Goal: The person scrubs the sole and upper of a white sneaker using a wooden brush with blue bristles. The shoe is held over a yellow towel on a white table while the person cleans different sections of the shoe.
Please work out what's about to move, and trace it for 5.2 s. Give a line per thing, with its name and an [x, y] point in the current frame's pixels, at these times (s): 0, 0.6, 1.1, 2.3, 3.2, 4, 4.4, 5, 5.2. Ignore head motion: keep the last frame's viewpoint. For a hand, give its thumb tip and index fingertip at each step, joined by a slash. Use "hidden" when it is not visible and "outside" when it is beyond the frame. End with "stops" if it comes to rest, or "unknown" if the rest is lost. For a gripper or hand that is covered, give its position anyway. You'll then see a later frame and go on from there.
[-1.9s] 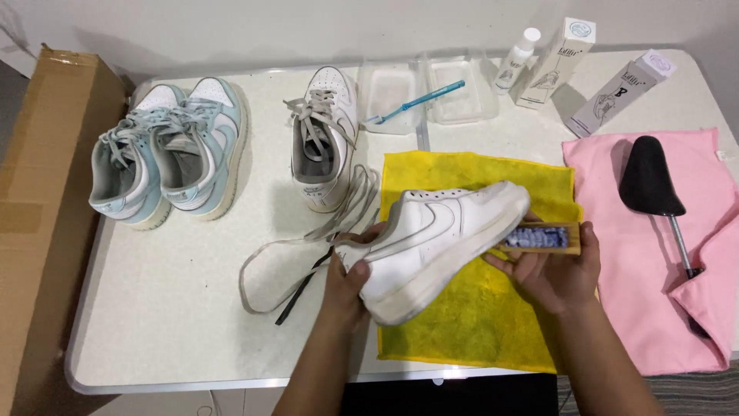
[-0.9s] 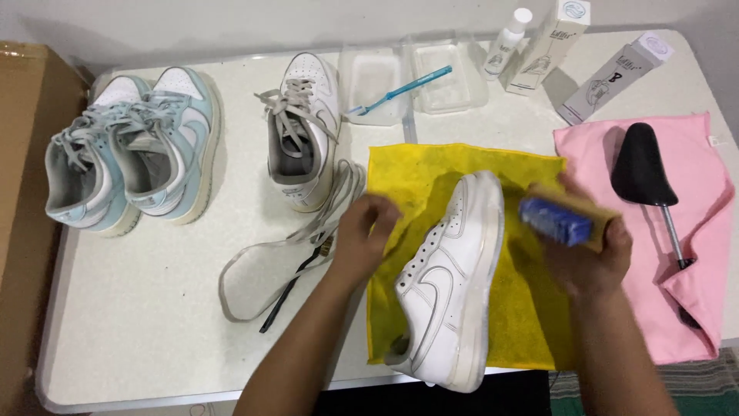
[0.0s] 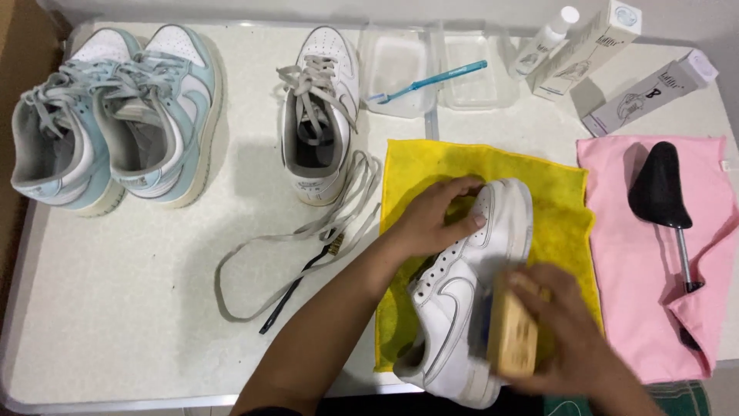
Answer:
white sneaker without laces: [471, 289] [470, 288] [473, 281] [506, 255] [489, 236] [488, 226] [490, 228] [481, 230] [489, 220]
wooden brush with blue bristles: [510, 326] [541, 204] [494, 384] [594, 342] [533, 258] [504, 343] [497, 351] [526, 230] [503, 327]
left hand: [481, 218]/[482, 182] [487, 233]/[480, 181] [485, 231]/[482, 181] [454, 265]/[440, 280] [450, 268]/[424, 275] [447, 268]/[425, 277] [450, 269]/[421, 280] [444, 256]/[421, 272] [446, 263]/[435, 277]
right hand: [496, 371]/[510, 279] [525, 241]/[552, 162] outside/[482, 347] [584, 399]/[623, 297] [505, 307]/[543, 237] [486, 373]/[522, 297] [485, 385]/[505, 322] [509, 271]/[537, 200] [493, 378]/[501, 293]

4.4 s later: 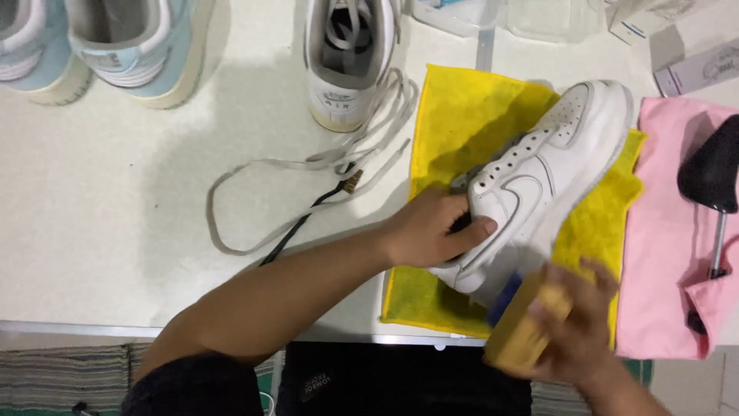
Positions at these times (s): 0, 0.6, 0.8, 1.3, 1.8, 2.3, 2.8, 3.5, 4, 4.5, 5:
wooden brush with blue bristles: [523, 319] [595, 192] [536, 296] [533, 309] [582, 253] [652, 57] [538, 277] [595, 221] [558, 308] [569, 262] [509, 332]
left hand: [493, 227]/[450, 235] [485, 211]/[451, 226] [489, 219]/[464, 232] [493, 269]/[474, 250] [496, 267]/[467, 250] [491, 263]/[468, 244] [488, 265]/[468, 251] [484, 259]/[473, 242] [488, 264]/[470, 243] [490, 260]/[471, 240] [494, 265]/[469, 246]
right hand: [500, 350]/[541, 292] [556, 237]/[624, 158] [512, 346]/[544, 260] [516, 349]/[553, 271] [548, 303]/[606, 232] [619, 95]/[665, 16] [513, 301]/[547, 245] [552, 271]/[619, 200] [525, 341]/[581, 285] [520, 314]/[587, 255] [500, 360]/[506, 332]

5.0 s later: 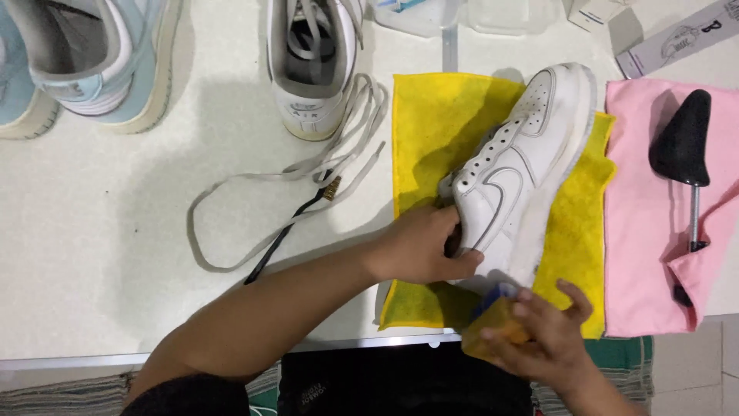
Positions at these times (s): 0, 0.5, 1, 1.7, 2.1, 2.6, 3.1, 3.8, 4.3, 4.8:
wooden brush with blue bristles: [499, 324] [559, 264] [526, 269] [611, 107] [531, 281] [544, 257] [509, 301] [547, 179] [611, 100] [550, 234]
left hand: [478, 260]/[452, 243] [478, 258]/[452, 242] [478, 259]/[465, 239] [461, 248]/[462, 235] [469, 256]/[455, 240] [471, 258]/[455, 241] [475, 257]/[457, 238] [475, 256]/[452, 242] [473, 259]/[453, 239] [464, 248]/[467, 231]
right hand: [493, 352]/[496, 324] [522, 315]/[567, 258] [509, 306]/[529, 245] [559, 154]/[630, 72] [509, 320]/[532, 255] [507, 306]/[553, 244] [490, 333]/[534, 276] [509, 220]/[555, 155] [568, 141]/[625, 69] [524, 280]/[559, 212]

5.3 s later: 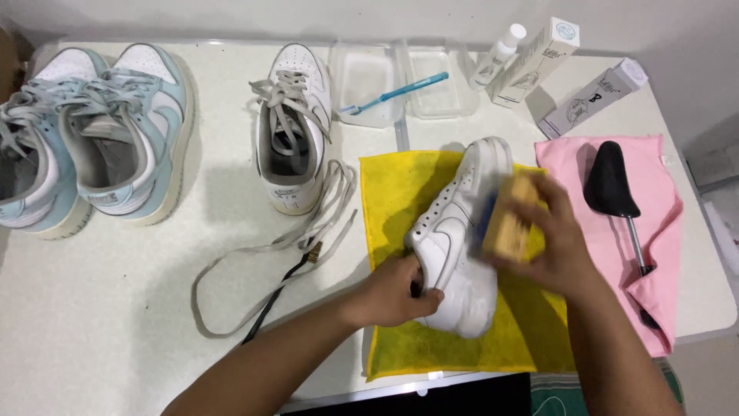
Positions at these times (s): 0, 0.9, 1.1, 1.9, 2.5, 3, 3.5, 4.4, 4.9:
wooden brush with blue bristles: [507, 220] [511, 269] [501, 320] [525, 319] [510, 320] [509, 273] [535, 138] [516, 143] [534, 158]
left hand: [429, 293]/[433, 281] [440, 303]/[429, 286] [441, 305]/[428, 289] [441, 302]/[425, 287] [440, 302]/[424, 288] [442, 303]/[424, 290] [442, 303]/[424, 288] [438, 294]/[420, 284] [441, 302]/[424, 285]
right hand: [488, 262]/[506, 203] [495, 313]/[514, 253] [487, 363]/[499, 307] [501, 363]/[537, 308] [492, 357]/[511, 304] [496, 314]/[504, 254] [533, 181]/[544, 119] [523, 187]/[517, 108] [521, 195]/[540, 125]

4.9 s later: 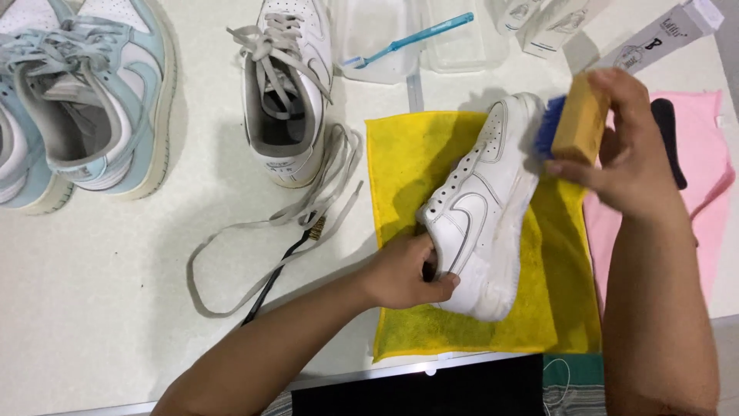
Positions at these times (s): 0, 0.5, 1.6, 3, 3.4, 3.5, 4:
white sneaker without laces: [483, 208] [482, 208] [490, 210] [514, 214] [514, 214] [514, 214] [484, 211]
wooden brush with blue bristles: [575, 121] [544, 260] [567, 286] [576, 259] [565, 259] [562, 259] [548, 259]
right hand: [554, 166]/[588, 79] [536, 312]/[558, 227] [535, 327]/[629, 272] [555, 279]/[623, 245] [546, 287]/[609, 247] [542, 288]/[603, 246] [534, 284]/[594, 243]

